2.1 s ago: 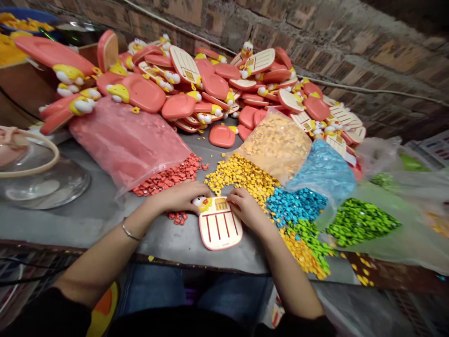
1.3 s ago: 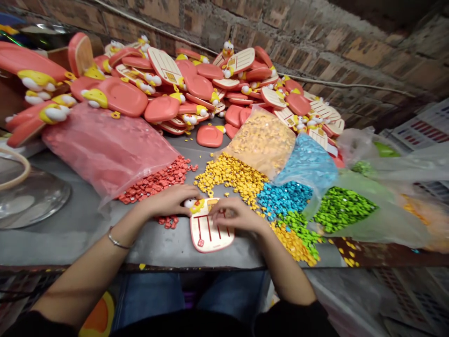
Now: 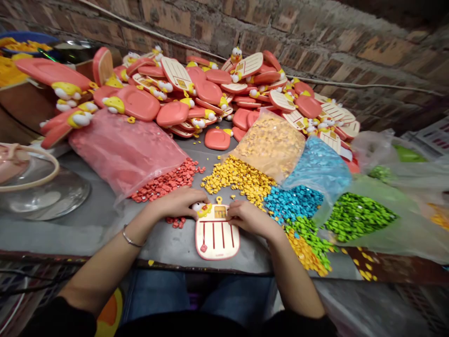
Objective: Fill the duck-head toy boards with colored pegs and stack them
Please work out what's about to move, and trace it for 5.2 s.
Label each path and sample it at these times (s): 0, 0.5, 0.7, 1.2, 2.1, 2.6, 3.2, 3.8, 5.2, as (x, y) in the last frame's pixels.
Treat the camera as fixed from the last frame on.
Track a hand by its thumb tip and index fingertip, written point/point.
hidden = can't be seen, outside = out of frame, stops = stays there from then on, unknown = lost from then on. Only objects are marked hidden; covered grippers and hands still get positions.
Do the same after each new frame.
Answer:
red peg: (229, 216) (205, 235) stops
red peg: hidden hidden hidden (230, 200) (207, 218) (208, 233) (205, 227) stops
red peg: hidden hidden hidden hidden hidden hidden (234, 197) (218, 218) (203, 217)
right hand: (228, 218)/(229, 224) (219, 226)/(218, 227) (237, 200)/(233, 200) (231, 199)/(229, 201) (210, 219)/(209, 220) (210, 237)/(207, 228) (236, 201)/(235, 205) (219, 219)/(219, 224) (227, 207)/(226, 212)

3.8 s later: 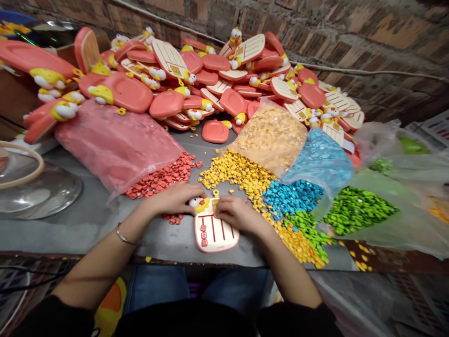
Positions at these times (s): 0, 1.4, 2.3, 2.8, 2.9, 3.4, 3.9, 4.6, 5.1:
red peg: (215, 214) (200, 213) stops
yellow peg: hidden (223, 199) (211, 237) stops
yellow peg: hidden hidden hidden (224, 198) (224, 198) (226, 206) (209, 228) stops
right hand: (216, 215)/(216, 220) (224, 202)/(224, 207) (235, 193)/(231, 197) (223, 199)/(224, 204) (224, 200)/(225, 204) (226, 206)/(229, 211) (208, 228)/(211, 229) (229, 190)/(226, 194) (223, 199)/(223, 202)

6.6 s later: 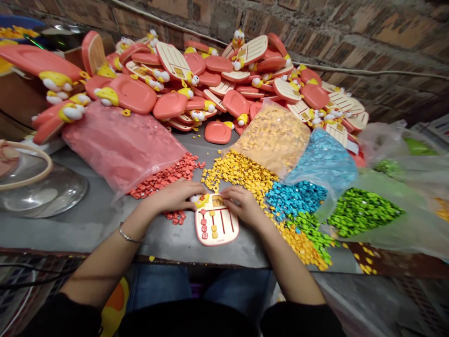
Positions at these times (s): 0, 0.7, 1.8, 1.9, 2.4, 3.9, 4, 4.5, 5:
yellow peg: (221, 196) (215, 211) (211, 216) (215, 213) (215, 213) hidden hidden hidden hidden
blue peg: hidden hidden hidden hidden hidden (250, 183) (240, 191) (233, 199) (227, 210)
left hand: (202, 208)/(208, 199) (202, 207)/(208, 198) (201, 207)/(209, 198) (202, 206)/(209, 197) (202, 202)/(214, 193) (209, 246)/(221, 219) stops
right hand: (222, 201)/(218, 201) (216, 214)/(213, 218) (212, 219)/(208, 214) (227, 204)/(224, 198) (275, 194)/(273, 189) (248, 184)/(247, 181) (240, 192)/(238, 188) (234, 202)/(235, 206) (230, 212)/(225, 209)

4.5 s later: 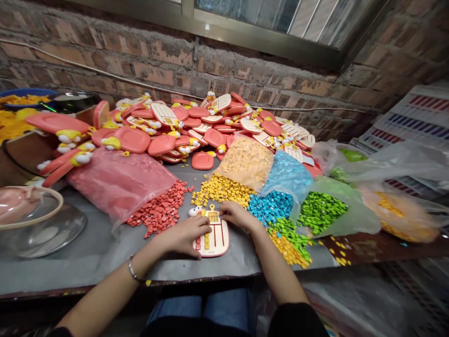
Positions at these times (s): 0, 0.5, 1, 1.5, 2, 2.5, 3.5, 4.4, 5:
blue peg: (220, 214) (215, 225) (214, 227) (215, 245) stops
blue peg: hidden hidden hidden hidden hidden (224, 207) (221, 223) (214, 230) (215, 239)
left hand: (201, 258)/(211, 236) (200, 259)/(212, 235) (198, 255)/(218, 225) (199, 253)/(216, 240) (199, 255)/(217, 239) (198, 255)/(215, 239) (199, 255)/(215, 227) (200, 255)/(216, 226) (199, 255)/(215, 238)
right hand: (221, 217)/(222, 220) (218, 226)/(214, 224) (222, 220)/(219, 214) (262, 210)/(260, 201) (263, 204)/(259, 200) (223, 215)/(215, 211) (224, 229)/(220, 227) (217, 230)/(217, 229) (222, 213)/(220, 214)

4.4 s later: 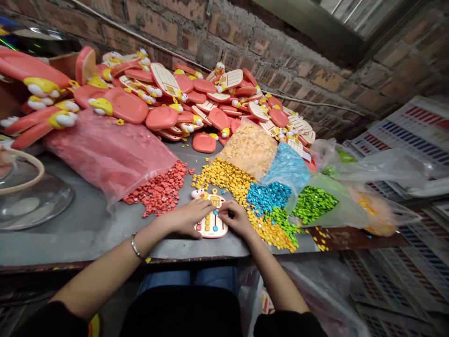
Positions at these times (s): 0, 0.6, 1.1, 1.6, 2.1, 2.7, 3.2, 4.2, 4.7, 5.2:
blue peg: hidden (226, 196) (223, 208) (216, 215) stops
left hand: (201, 236)/(219, 211) (202, 237)/(217, 222) (202, 237)/(216, 216) (202, 235)/(221, 211) (201, 235)/(218, 215) (201, 234)/(218, 215) (202, 234)/(219, 214) (200, 230)/(217, 209) stops
right hand: (220, 214)/(220, 213) (225, 198)/(223, 199) (223, 208)/(224, 213) (221, 214)/(218, 205) (235, 201)/(233, 204) (231, 198)/(228, 197) (224, 207)/(222, 210) (278, 218)/(284, 214) (281, 204)/(280, 206) (246, 202)/(243, 201)

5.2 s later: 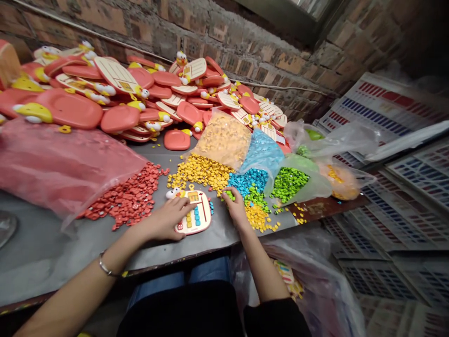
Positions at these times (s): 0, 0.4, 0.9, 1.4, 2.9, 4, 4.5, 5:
green peg: (229, 194) (210, 190) (200, 195) (206, 221) stops
right hand: (224, 194)/(222, 193) (215, 194)/(213, 191) (202, 200)/(198, 201) (213, 191)/(211, 193) (210, 199)/(208, 198) (249, 205)/(246, 206) (239, 198)/(238, 199) (241, 199)/(238, 202)

